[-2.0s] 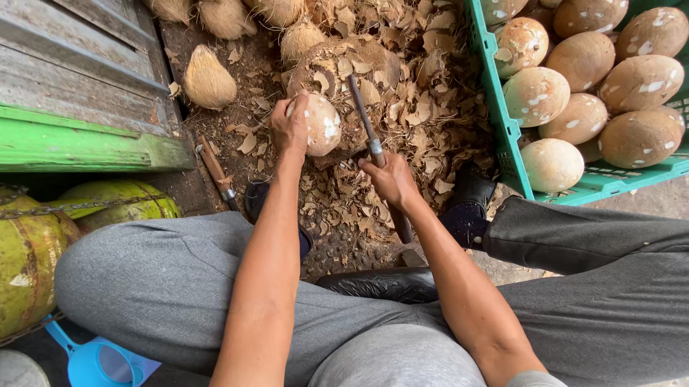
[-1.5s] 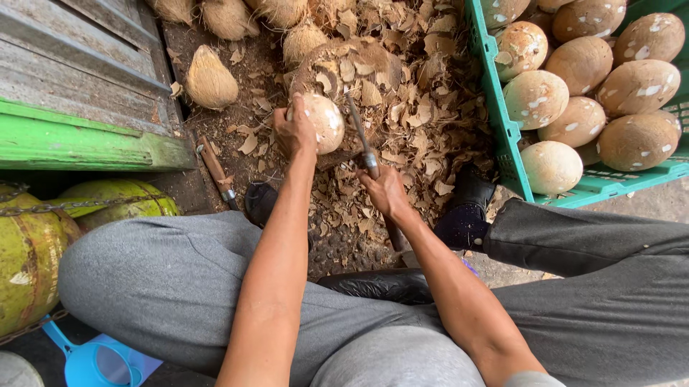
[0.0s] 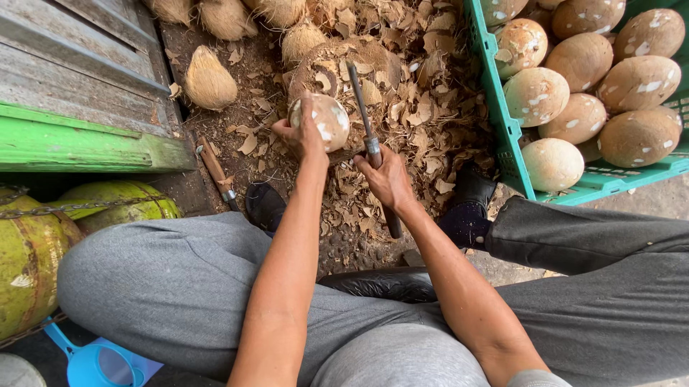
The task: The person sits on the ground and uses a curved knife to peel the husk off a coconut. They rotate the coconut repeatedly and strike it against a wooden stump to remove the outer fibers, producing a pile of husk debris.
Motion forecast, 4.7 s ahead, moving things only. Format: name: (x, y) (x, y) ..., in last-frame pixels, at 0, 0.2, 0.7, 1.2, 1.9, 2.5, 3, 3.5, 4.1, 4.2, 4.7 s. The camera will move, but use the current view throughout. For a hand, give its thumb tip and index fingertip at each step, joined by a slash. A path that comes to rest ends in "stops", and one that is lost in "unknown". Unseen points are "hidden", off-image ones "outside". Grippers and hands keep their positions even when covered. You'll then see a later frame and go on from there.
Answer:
long knife with dark wooden handle: (372, 146) (373, 150) (359, 150) (360, 147) (367, 145) (360, 153) (361, 151) (362, 150) (354, 157) (350, 158) (370, 148)
left hand: (304, 93)/(288, 118) (298, 100)/(285, 100) (302, 92)/(299, 104) (308, 92)/(307, 100) (305, 98)/(294, 110) (305, 95)/(306, 106) (308, 92)/(306, 104) (307, 90)/(307, 100) (290, 99)/(295, 114) (291, 99)/(296, 112) (286, 92)/(293, 111)
right hand: (361, 158)/(371, 168) (362, 161)/(370, 168) (347, 158)/(356, 171) (348, 158)/(355, 163) (355, 163)/(356, 164) (347, 162)/(361, 177) (344, 159)/(361, 177) (349, 167)/(348, 167) (346, 164)/(356, 180) (349, 168)/(356, 180) (358, 157)/(360, 167)

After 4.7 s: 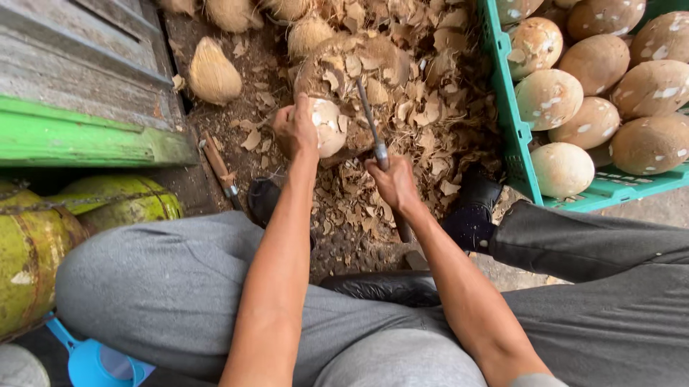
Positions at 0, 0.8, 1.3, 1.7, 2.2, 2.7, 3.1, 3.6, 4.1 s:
long knife with dark wooden handle: (380, 151) (370, 152) (362, 157) (367, 153) (392, 137) (380, 146) (379, 151) (384, 142) (374, 144)
left hand: (298, 91)/(304, 109) (300, 96)/(305, 112) (299, 103)/(302, 119) (301, 103)/(305, 114) (330, 101)/(299, 94) (321, 91)/(320, 101) (325, 92)/(323, 99) stops
right hand: (368, 159)/(369, 169) (357, 163)/(367, 177) (351, 162)/(362, 181) (356, 174)/(358, 179) (378, 154)/(383, 152) (366, 157)/(376, 173) (364, 157)/(373, 175) (367, 149)/(375, 167) (355, 150)/(372, 169)

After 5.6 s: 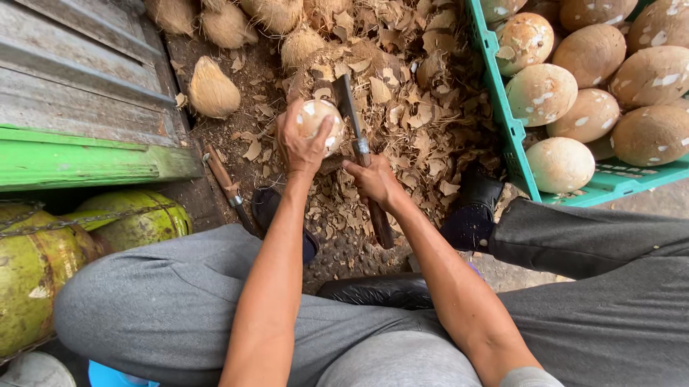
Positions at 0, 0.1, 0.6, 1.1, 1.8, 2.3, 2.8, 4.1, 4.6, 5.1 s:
long knife with dark wooden handle: (361, 146) (359, 148) (384, 133) (377, 136) (367, 146) (366, 142) (371, 136) (378, 141) (367, 149) (362, 153)
left hand: (327, 116)/(302, 101) (317, 115)/(303, 112) (313, 115)/(302, 109) (316, 112)/(288, 102) (297, 103)/(301, 110) (304, 94)/(301, 99) (311, 93)/(302, 97) (312, 101)/(304, 114) (302, 99)/(293, 114) (309, 94)/(300, 108)
right hand: (346, 163)/(352, 171) (346, 166)/(357, 179) (362, 144)/(370, 163) (362, 156)/(376, 168) (355, 160)/(364, 171) (356, 164)/(364, 173) (362, 157)/(370, 165) (364, 159)/(374, 169) (353, 159)/(368, 175) (361, 166)/(363, 178)

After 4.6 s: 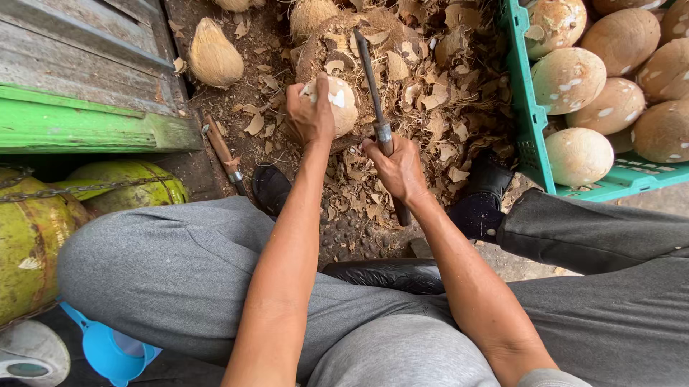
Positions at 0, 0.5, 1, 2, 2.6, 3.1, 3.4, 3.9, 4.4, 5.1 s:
long knife with dark wooden handle: (383, 132) (377, 137) (376, 143) (371, 145) (387, 139) (381, 135) (381, 142) (393, 132) (401, 125) (381, 137)
left hand: (319, 77)/(307, 93) (326, 71)/(315, 87) (320, 77)/(313, 86) (325, 86)/(317, 89) (334, 82)/(322, 80) (342, 86)/(323, 78) (347, 98)/(324, 93) (339, 90)/(311, 80) (330, 73)/(325, 82) (327, 82)/(330, 89)
right hand: (368, 142)/(383, 159) (375, 150)/(377, 162) (375, 156)/(378, 168) (360, 155)/(380, 171) (372, 148)/(386, 155) (370, 149)/(370, 151) (367, 153)/(384, 168) (379, 148)/(390, 157) (383, 130)/(387, 136) (364, 141)/(375, 159)

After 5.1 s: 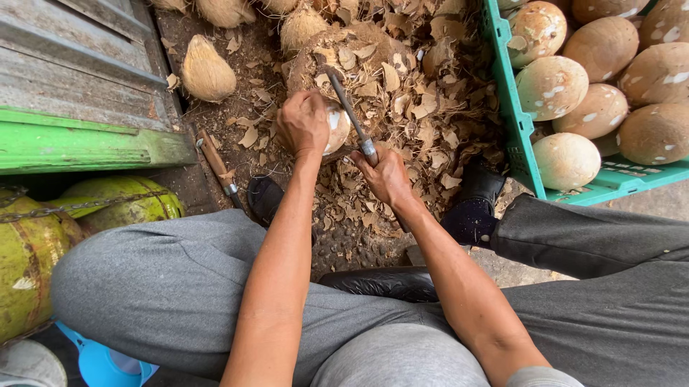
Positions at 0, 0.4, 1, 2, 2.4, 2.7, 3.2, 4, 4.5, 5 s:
long knife with dark wooden handle: (368, 147) (379, 135) (374, 144) (376, 131) (367, 146) (380, 136) (382, 139) (378, 137) (372, 145) (378, 142)
left hand: (313, 94)/(316, 101) (314, 89)/(318, 102) (328, 104)/(304, 96) (311, 90)/(305, 88) (313, 90)/(309, 92) (310, 91)/(311, 91) (312, 86)/(309, 86) (330, 108)/(307, 93) (321, 99)/(314, 102) (321, 97)/(314, 97)
right hand: (352, 151)/(364, 168) (363, 138)/(366, 156) (358, 158)/(375, 174) (362, 150)/(369, 160) (356, 159)/(362, 160) (362, 150)/(376, 164) (364, 142)/(376, 163) (365, 149)/(370, 155) (361, 149)/(366, 164) (361, 145)/(370, 163)

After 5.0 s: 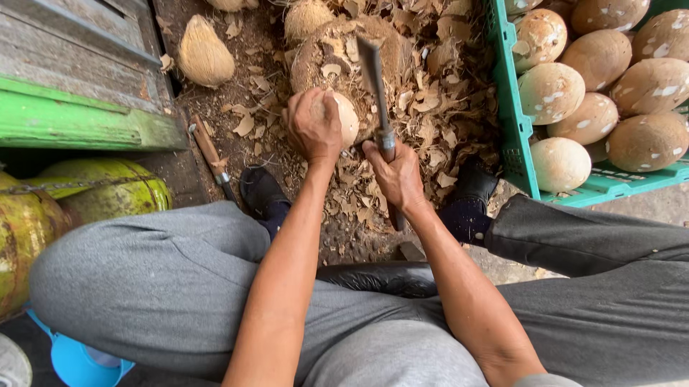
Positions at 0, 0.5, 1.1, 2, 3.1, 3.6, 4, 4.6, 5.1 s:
pale tan coconut with white patches: (332, 120) (329, 118) (327, 119) (327, 119) (329, 122) (325, 125) (329, 125) (322, 119) (311, 126)
long knife with dark wooden handle: (385, 140) (379, 151) (375, 146) (371, 145) (387, 146) (382, 150) (381, 152) (382, 148) (384, 144)
left hand: (328, 90)/(320, 90) (323, 91)/(319, 96) (321, 97)/(317, 100) (324, 90)/(313, 89) (333, 101)/(318, 90) (331, 94)/(317, 91) (324, 94)/(321, 91) (340, 114)/(312, 90) (316, 131)/(295, 95)
right hand: (367, 142)/(376, 161) (366, 148)/(374, 167) (359, 151)/(369, 168) (357, 157)/(366, 174) (366, 159)/(381, 170) (364, 155)/(370, 167) (365, 152)/(372, 166) (370, 158)/(378, 169) (370, 152)/(381, 168)

